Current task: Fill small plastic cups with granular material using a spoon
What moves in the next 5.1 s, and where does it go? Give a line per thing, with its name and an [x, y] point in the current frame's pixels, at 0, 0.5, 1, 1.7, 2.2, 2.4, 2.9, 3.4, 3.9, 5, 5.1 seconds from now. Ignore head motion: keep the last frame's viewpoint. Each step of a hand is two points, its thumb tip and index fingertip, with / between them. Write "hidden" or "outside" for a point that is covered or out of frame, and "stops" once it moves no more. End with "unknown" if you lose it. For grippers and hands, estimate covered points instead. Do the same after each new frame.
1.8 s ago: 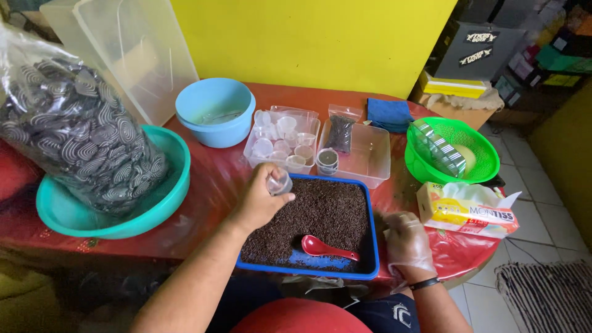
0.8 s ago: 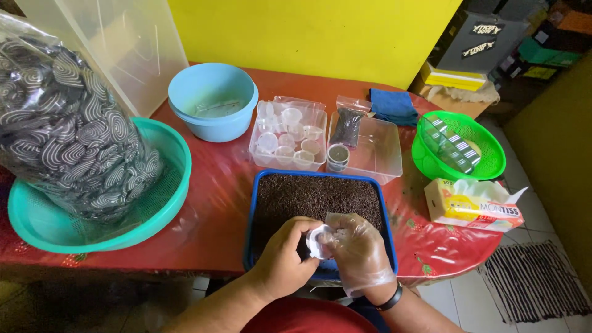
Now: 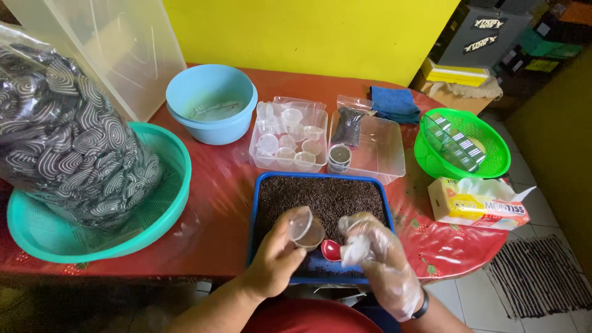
small clear plastic cup with hinged lid: [308, 233] [324, 255] [325, 259] [318, 245] [321, 245] [324, 247] [319, 241] [320, 241] [328, 245] [334, 250] [333, 251]
crumpled white tissue: [355, 250] [340, 254] [334, 238] [347, 234] [339, 238] [328, 247] [320, 245] [324, 239] [322, 266] [330, 261] [329, 263]
left hand: [305, 250]/[307, 212] [312, 268]/[328, 222] [318, 269]/[340, 230] [327, 267]/[320, 227] [331, 267]/[317, 228] [333, 270]/[324, 230] [326, 258]/[316, 223] [329, 260]/[317, 225] [335, 263]/[323, 227] [321, 259]/[331, 231] [327, 262]/[331, 232]
right hand: [359, 263]/[349, 238] [346, 256]/[336, 240] [337, 241]/[329, 228] [352, 233]/[355, 231] [344, 243]/[344, 233] [337, 245]/[331, 232] [330, 252]/[322, 238] [335, 243]/[331, 234] [329, 255]/[331, 259] [321, 264]/[323, 261] [325, 263]/[327, 257]

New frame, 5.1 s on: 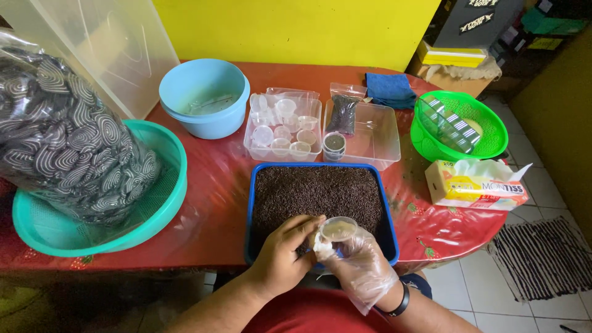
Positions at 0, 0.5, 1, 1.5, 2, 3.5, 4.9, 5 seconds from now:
small clear plastic cup with hinged lid: [326, 236] [323, 250] [337, 255] [329, 251] [325, 244] [337, 260] [331, 247] [330, 246]
crumpled white tissue: [322, 248] [320, 257] [338, 248] [361, 247] [329, 253] [331, 256] [327, 239] [326, 239]
left hand: [320, 247]/[323, 218] [318, 272]/[324, 226] [333, 273]/[340, 231] [313, 259]/[331, 229] [323, 259]/[321, 229] [343, 284]/[340, 241] [332, 272]/[326, 233] [331, 270]/[326, 232]
right hand: [318, 248]/[319, 242] [332, 280]/[321, 262] [340, 248]/[337, 247] [362, 249]/[358, 248] [323, 257]/[326, 265] [332, 240]/[330, 229] [328, 238]/[329, 231] [327, 239]/[328, 232]

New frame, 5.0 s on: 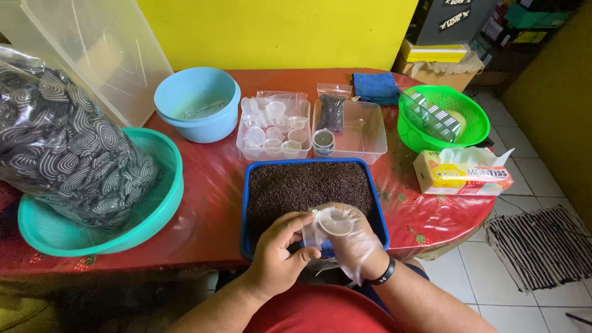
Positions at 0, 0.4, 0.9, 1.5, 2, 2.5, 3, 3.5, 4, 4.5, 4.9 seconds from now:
small clear plastic cup with hinged lid: [316, 231] [323, 239] [303, 225] [303, 218] [301, 211] [302, 201] [300, 194] [302, 192] [298, 195] [299, 191] [295, 191]
crumpled white tissue: [316, 228] [323, 238] [343, 210] [314, 223] [341, 213] [319, 194] [306, 199] [302, 208] [335, 181] [294, 196] [363, 193]
left hand: [318, 253]/[312, 218] [327, 259]/[320, 226] [299, 239]/[299, 207] [302, 231]/[299, 204] [302, 224]/[299, 197] [300, 213]/[301, 189] [296, 206]/[299, 184] [301, 207]/[300, 185] [285, 202]/[296, 181] [297, 202]/[294, 181] [288, 201]/[292, 180]
right hand: [317, 228]/[319, 223] [315, 227]/[317, 220] [341, 209]/[334, 205] [318, 229]/[307, 209] [341, 211]/[331, 210] [325, 199]/[323, 191] [308, 213]/[300, 210] [328, 212]/[322, 202] [341, 190]/[342, 185] [300, 211]/[299, 217] [376, 199]/[372, 189]

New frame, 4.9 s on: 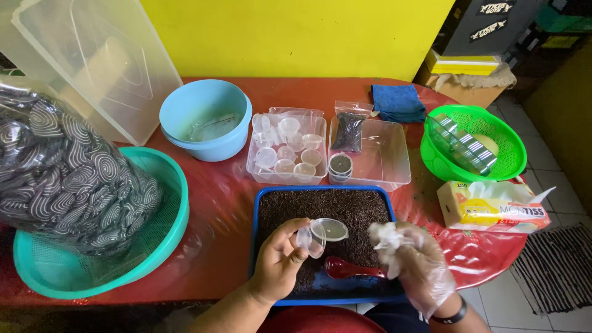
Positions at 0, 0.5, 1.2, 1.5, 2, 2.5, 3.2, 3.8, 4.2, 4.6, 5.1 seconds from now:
small clear plastic cup with hinged lid: [312, 239] [310, 245] [297, 241] [301, 240] [308, 251] [304, 253] [293, 243] [312, 259] stops
crumpled white tissue: [388, 244] [418, 237] [412, 229] [413, 252] stops
red soup spoon: [350, 269] [350, 269] [350, 269] [350, 269] [347, 270] [346, 264] [337, 267] [346, 265] [345, 262] [354, 246] [350, 248]
left hand: [303, 252]/[307, 224] [305, 256]/[306, 228] [290, 249]/[291, 225] [299, 255]/[290, 229] [304, 264]/[297, 245] [294, 263]/[302, 243] [304, 259]/[290, 236] [319, 273]/[309, 244] [314, 271]/[307, 245] stops
right hand: [400, 247]/[395, 233] [417, 240]/[414, 213] [421, 236]/[420, 233] [419, 244]/[411, 219] [368, 280]/[362, 268] [364, 274]/[363, 268] [337, 262]/[334, 264] [337, 264]/[337, 264] [341, 260]/[341, 261] [366, 244]/[365, 252] [365, 256]/[363, 264]

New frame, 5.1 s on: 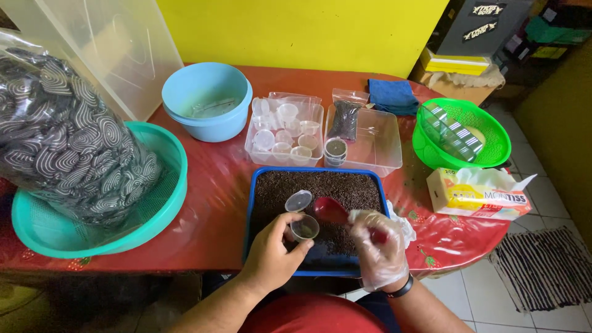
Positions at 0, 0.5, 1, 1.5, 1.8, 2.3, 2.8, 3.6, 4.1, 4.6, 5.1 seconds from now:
red soup spoon: [343, 216] [334, 237] [334, 233] [337, 220] [341, 228] [335, 234] [347, 223] [334, 240] [334, 233] [344, 224] [344, 222]
right hand: [358, 224]/[355, 232] [332, 232]/[330, 233] [338, 228]/[336, 231] [352, 230]/[349, 234] [353, 226]/[350, 234] [335, 232]/[331, 231] [363, 222]/[360, 225] [338, 233]/[337, 238] [336, 231]/[336, 237] [358, 222]/[351, 222] [357, 223]/[355, 222]

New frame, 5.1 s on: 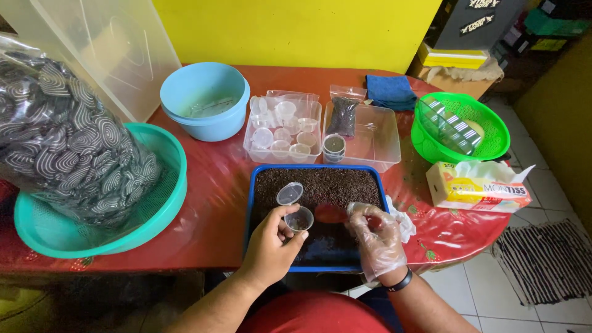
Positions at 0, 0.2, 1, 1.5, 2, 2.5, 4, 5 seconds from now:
red soup spoon: [341, 216] [334, 229] [339, 218] [334, 221] [336, 229] [338, 222] [337, 228] [333, 222]
right hand: [355, 217]/[353, 217] [339, 221]/[337, 223] [349, 214]/[345, 218] [348, 239]/[342, 233] [340, 221]/[337, 221] [347, 215]/[342, 215] [344, 218]/[340, 219] [350, 235]/[345, 231]

